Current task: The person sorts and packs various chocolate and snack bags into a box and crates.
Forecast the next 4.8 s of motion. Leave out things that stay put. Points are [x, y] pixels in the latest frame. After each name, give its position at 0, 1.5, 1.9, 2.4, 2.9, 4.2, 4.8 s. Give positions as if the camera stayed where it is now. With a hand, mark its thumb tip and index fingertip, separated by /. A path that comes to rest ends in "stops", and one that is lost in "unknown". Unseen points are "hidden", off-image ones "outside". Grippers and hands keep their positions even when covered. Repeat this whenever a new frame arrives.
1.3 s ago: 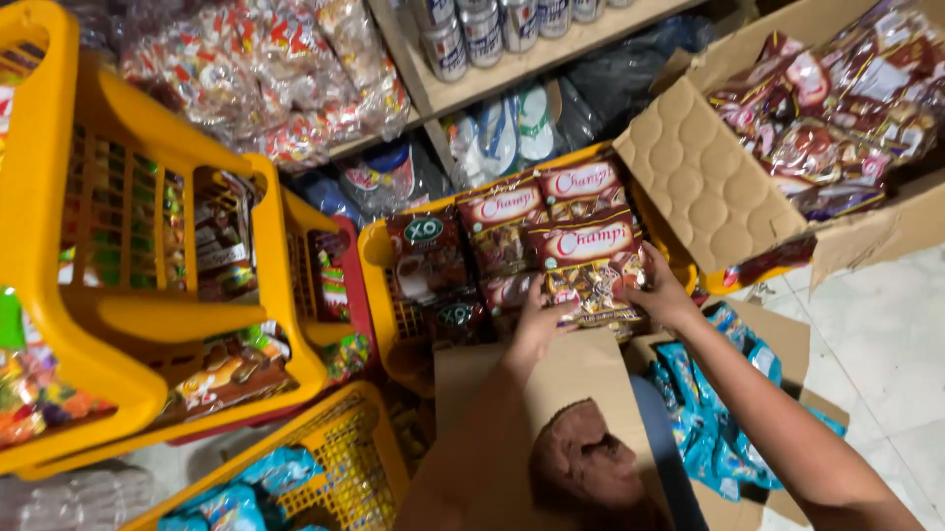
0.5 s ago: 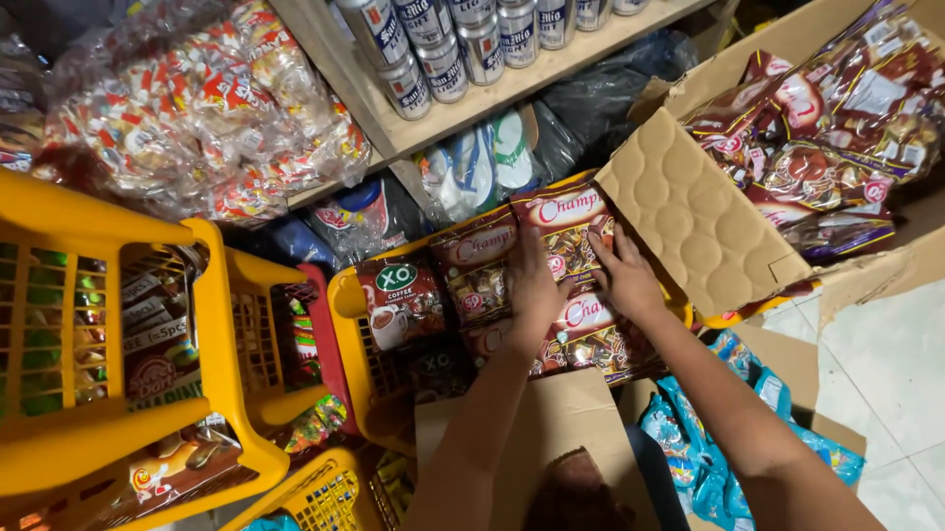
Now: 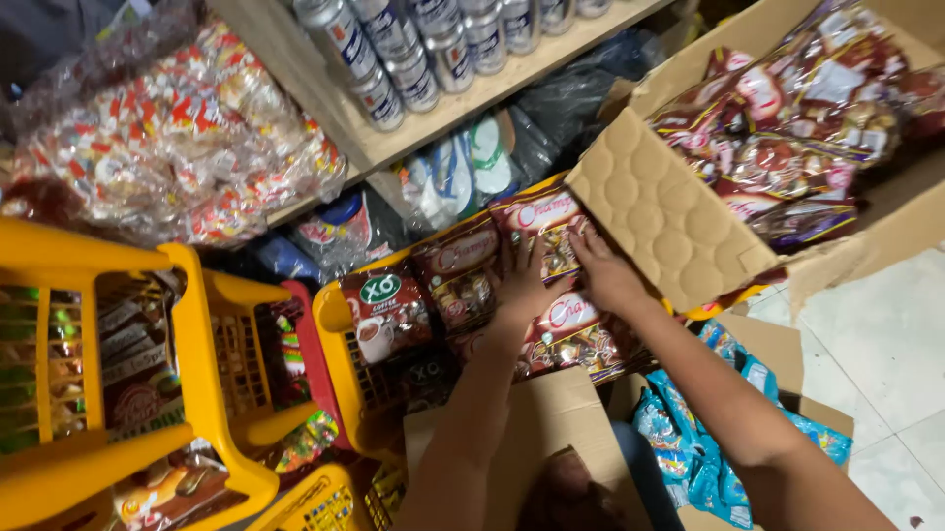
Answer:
brown Champi candy bag: hidden [752, 109] [598, 371] [547, 465] [522, 467] [484, 484] [469, 473]
left hand: [572, 283]/[540, 232] [707, 132]/[703, 129] [598, 323]/[604, 316] [503, 482]/[524, 464] [497, 508]/[500, 478] [456, 519]/[457, 469] [445, 505]/[447, 461]
right hand: [582, 281]/[569, 233] [738, 129]/[786, 90] [645, 357]/[623, 298] [583, 454]/[579, 444] [554, 503]/[549, 470] [596, 430]/[612, 392] outside/[525, 525]

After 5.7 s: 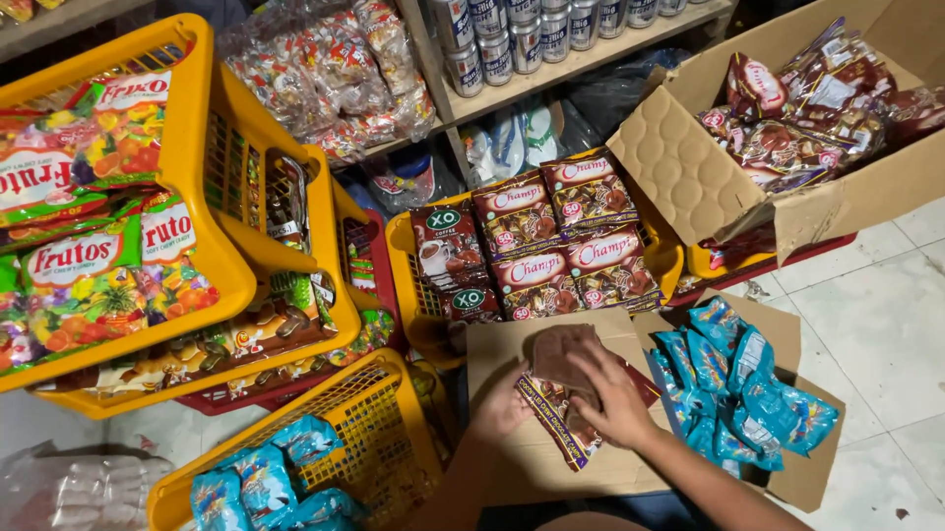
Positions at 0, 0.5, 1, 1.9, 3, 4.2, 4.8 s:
brown Champi candy bag: [585, 395] [589, 387] [581, 390] [573, 385] stops
brown cloth: [570, 369] [542, 376] [556, 354] [542, 340] [555, 388] [576, 364] [544, 399]
left hand: [527, 364]/[544, 367] [557, 422]/[550, 395] [557, 419]/[549, 395] [544, 419]/[537, 395] [540, 417]/[532, 394] [553, 429]/[526, 378] [544, 430]/[533, 380]
right hand: [575, 401]/[572, 356] [558, 410]/[550, 366] [553, 386]/[553, 357] [551, 363]/[544, 343] [544, 411]/[531, 376] [560, 349]/[556, 329] [530, 412]/[516, 383]

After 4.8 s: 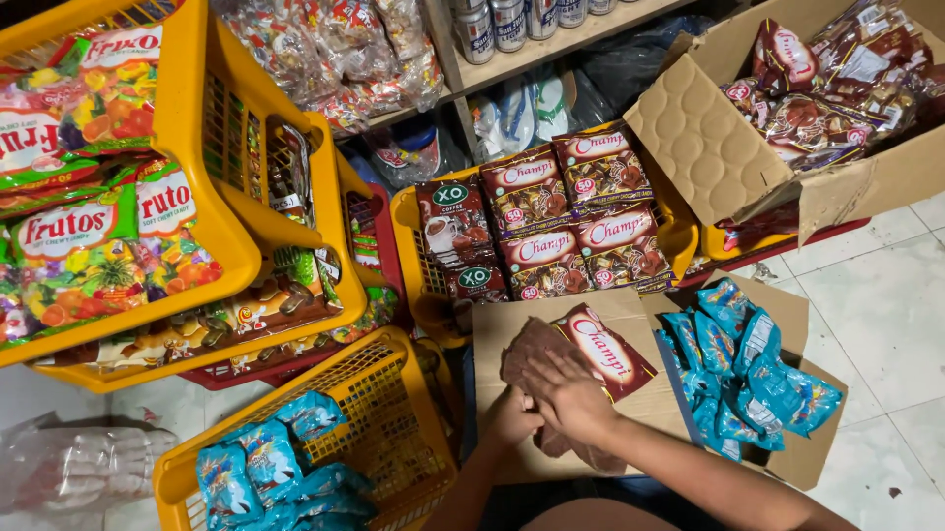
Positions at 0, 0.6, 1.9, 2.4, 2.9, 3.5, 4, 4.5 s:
brown Champi candy bag: [583, 372] [581, 370] [559, 363] [557, 363] [569, 351] [588, 368] [568, 368] [579, 369]
brown cloth: [558, 386] [560, 381] [565, 358] [581, 347] [626, 341] [629, 337] [590, 342] [558, 360]
left hand: [551, 417]/[540, 367] [545, 414]/[531, 367] [539, 411]/[521, 362] [547, 409]/[532, 369] [530, 345]/[534, 343] [551, 409]/[565, 402] [544, 397]/[523, 373] [545, 407]/[521, 375]
right hand: [539, 399]/[525, 370] [555, 401]/[537, 377] [548, 352]/[546, 321] [567, 336]/[560, 312] [640, 316]/[625, 306] [626, 301]/[611, 293] [570, 332]/[572, 326] [545, 364]/[537, 344]

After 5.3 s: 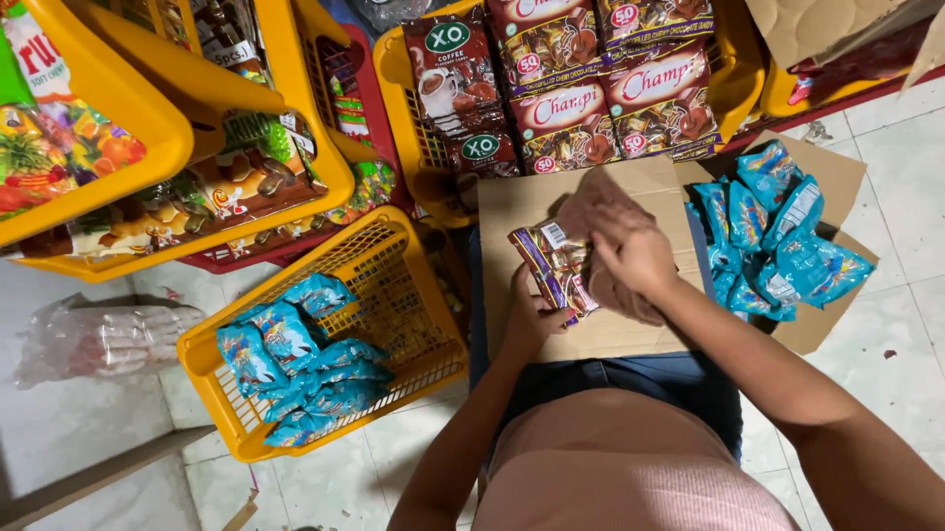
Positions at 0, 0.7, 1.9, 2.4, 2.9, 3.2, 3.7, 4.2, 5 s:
brown cloth: [611, 243] [610, 247] [593, 244] [547, 267] [614, 256] [543, 259] [591, 259] [548, 253] [602, 253]
left hand: [568, 314]/[528, 263] [566, 314]/[548, 278] [566, 308]/[551, 275] [558, 304]/[547, 276] [566, 306]/[550, 275] [559, 309]/[546, 280] [563, 308]/[548, 273] [550, 297]/[546, 279] [554, 301]/[543, 276]
right hand: [591, 239]/[589, 219] [583, 240]/[582, 219] [573, 243]/[568, 218] [545, 281]/[536, 253] [598, 263]/[594, 237] [544, 271]/[531, 247] [585, 279]/[573, 252] [542, 268]/[535, 245] [581, 260]/[581, 233]

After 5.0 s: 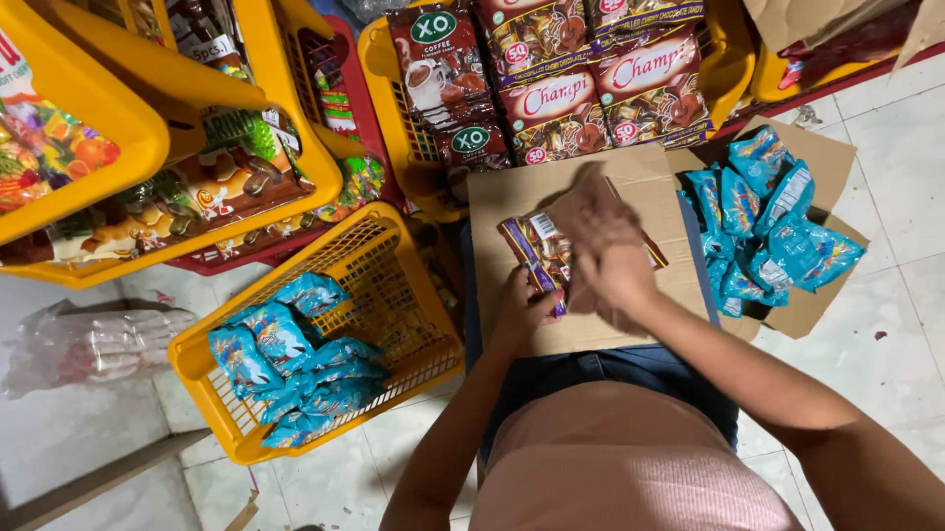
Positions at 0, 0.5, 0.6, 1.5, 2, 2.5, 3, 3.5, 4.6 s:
brown Champi candy bag: [582, 246] [578, 250] [578, 249] [581, 250] [574, 248] [576, 248] [569, 249] [563, 216] [564, 243]
brown cloth: [600, 243] [612, 233] [619, 239] [595, 263] [606, 230] [550, 266] [620, 245] [602, 271] [678, 224]
left hand: [551, 292]/[540, 267] [560, 298]/[544, 266] [559, 297]/[539, 262] [553, 300]/[537, 268] [559, 297]/[542, 260] [554, 310]/[538, 275] [551, 295]/[533, 263] [575, 248]/[557, 214] [557, 277]/[554, 254]
right hand: [578, 251]/[577, 223] [595, 224]/[596, 202] [600, 241]/[601, 214] [576, 276]/[576, 246] [582, 213]/[582, 191] [543, 277]/[534, 248] [597, 250]/[606, 220] [597, 265]/[597, 234] [698, 188]/[702, 172]

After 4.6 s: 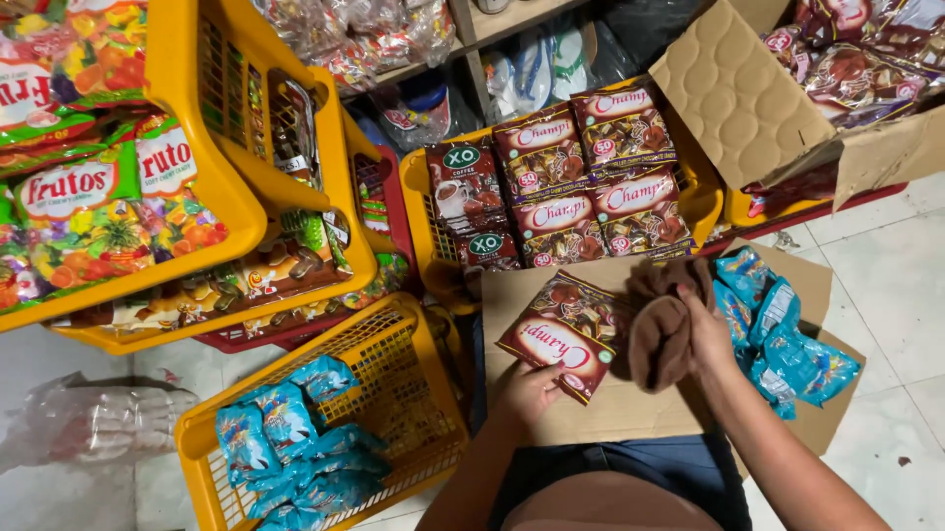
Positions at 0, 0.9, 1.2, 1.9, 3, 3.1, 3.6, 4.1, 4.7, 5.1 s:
brown cloth: [667, 319] [556, 339] [562, 313] [579, 320] [585, 336] [558, 351] [601, 317] [551, 346] [613, 322] [550, 353]
left hand: [561, 364]/[558, 343] [563, 385]/[539, 350] [562, 387]/[537, 351] [570, 389]/[547, 352] [565, 385]/[547, 358] [560, 386]/[546, 369] [565, 386]/[544, 349] [564, 385]/[546, 352] [565, 383]/[546, 350] [557, 386]/[543, 354]
right hand: [681, 288]/[684, 276] [548, 361]/[541, 330] [551, 320]/[547, 298] [563, 326]/[560, 300] [571, 354]/[570, 323] [552, 366]/[546, 333] [585, 317]/[583, 293] [548, 366]/[532, 338] [597, 322]/[597, 298] [546, 371]/[534, 339]

